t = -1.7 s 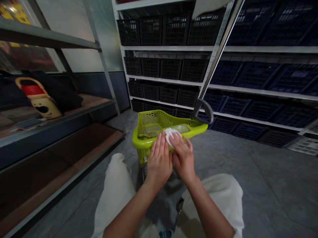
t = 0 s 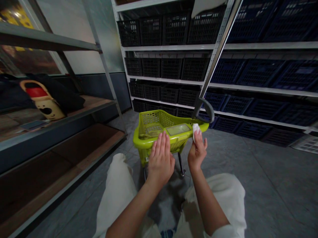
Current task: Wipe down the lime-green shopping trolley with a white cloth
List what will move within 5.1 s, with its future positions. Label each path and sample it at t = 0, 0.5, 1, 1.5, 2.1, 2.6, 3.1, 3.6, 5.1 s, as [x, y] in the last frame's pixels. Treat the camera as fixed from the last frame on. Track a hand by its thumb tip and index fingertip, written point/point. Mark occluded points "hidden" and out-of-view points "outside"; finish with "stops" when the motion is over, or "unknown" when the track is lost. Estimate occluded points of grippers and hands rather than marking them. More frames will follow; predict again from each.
white cloth: [196, 129] [192, 127] [190, 127] [190, 126] [192, 126] [190, 127] [192, 129] [194, 128] [189, 127]
right hand: [193, 144]/[191, 132] [193, 141]/[189, 128] [195, 138]/[188, 129] [195, 135]/[188, 128] [196, 138]/[190, 128] [193, 142]/[189, 129] [193, 143]/[190, 131] [193, 143]/[191, 130] [192, 138]/[184, 129]

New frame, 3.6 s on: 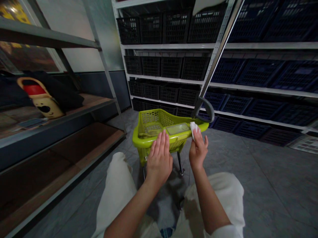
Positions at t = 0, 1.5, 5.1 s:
left hand: [168, 153]/[167, 134] [168, 153]/[167, 134] [176, 157]/[175, 139]
right hand: [193, 142]/[191, 130] [192, 138]/[184, 128] [196, 135]/[189, 127]

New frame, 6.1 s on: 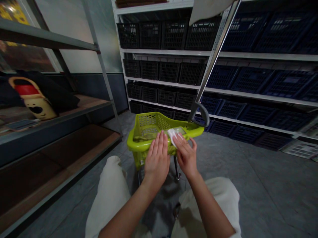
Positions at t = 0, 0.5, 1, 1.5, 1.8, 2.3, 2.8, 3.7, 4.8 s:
white cloth: [173, 135] [189, 130] [188, 132] [171, 138] [187, 131] [168, 135] [178, 132] [183, 131] [183, 141]
left hand: [167, 153]/[166, 135] [170, 153]/[167, 134] [169, 153]/[166, 134] [167, 153]/[167, 134] [168, 153]/[166, 135] [167, 154]/[166, 135] [168, 154]/[166, 135] [168, 153]/[165, 136] [176, 150]/[176, 135]
right hand: [180, 149]/[173, 137] [190, 145]/[187, 132] [187, 147]/[186, 135] [176, 152]/[171, 141] [187, 147]/[185, 134] [177, 148]/[168, 137] [183, 144]/[175, 134] [188, 141]/[182, 132] [190, 154]/[185, 144]

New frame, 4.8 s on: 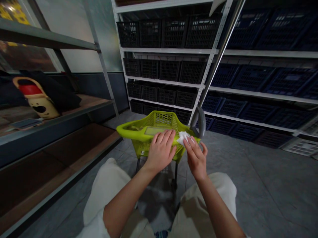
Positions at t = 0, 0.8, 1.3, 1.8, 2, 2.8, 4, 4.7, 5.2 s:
white cloth: [183, 138] [182, 137] [187, 139] [185, 138] [192, 138] [188, 138] [181, 138] [196, 138] [193, 137]
right hand: [189, 150]/[184, 140] [186, 154]/[184, 141] [192, 151]/[187, 141] [189, 151]/[185, 141] [192, 151]/[189, 139] [191, 151]/[187, 140] [184, 153]/[181, 140] [191, 152]/[195, 140] [186, 152]/[190, 140]

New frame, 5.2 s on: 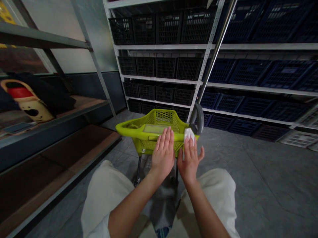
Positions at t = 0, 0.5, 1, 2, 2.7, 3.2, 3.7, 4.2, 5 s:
lime-green shopping trolley: [159, 133] [158, 133] [158, 132] [158, 132] [158, 132] [158, 132] [158, 132] [159, 131] [168, 134]
white cloth: [189, 134] [182, 134] [181, 132] [189, 135] [178, 135] [179, 136] [198, 139] [184, 128] [168, 135]
left hand: [171, 148]/[172, 131] [172, 148]/[172, 130] [171, 149]/[173, 130] [172, 149]/[172, 130] [171, 147]/[172, 130] [171, 148]/[172, 130] [172, 148]/[172, 130] [169, 133]/[168, 127] [129, 121]/[129, 118]
right hand: [183, 150]/[186, 137] [181, 148]/[180, 138] [184, 147]/[177, 135] [187, 148]/[185, 138] [177, 148]/[174, 140] [181, 148]/[176, 140] [196, 142]/[200, 133] [191, 138]/[184, 129] [172, 147]/[168, 134]

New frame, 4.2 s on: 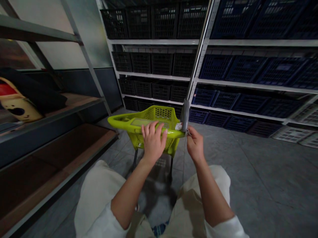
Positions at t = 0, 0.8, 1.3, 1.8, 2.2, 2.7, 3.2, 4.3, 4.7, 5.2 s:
lime-green shopping trolley: [155, 130] [164, 133] [164, 137] [161, 138] [159, 137] stops
white cloth: [179, 126] [164, 134] [162, 137] [152, 138] [159, 137] [175, 139] [157, 138] [158, 137] [171, 138] [155, 137]
left hand: [165, 132]/[163, 125] [122, 119]/[123, 116] [152, 148]/[156, 133] [147, 147]/[149, 134] [147, 148]/[149, 134] [146, 150]/[148, 134] stops
right hand: [188, 136]/[180, 127] [168, 146]/[164, 133] [168, 148]/[162, 136] [158, 149]/[151, 137] [165, 147]/[158, 136] [180, 147]/[175, 138] [162, 149]/[156, 138] [159, 149]/[155, 136] [172, 151]/[168, 138] [158, 150]/[151, 138]

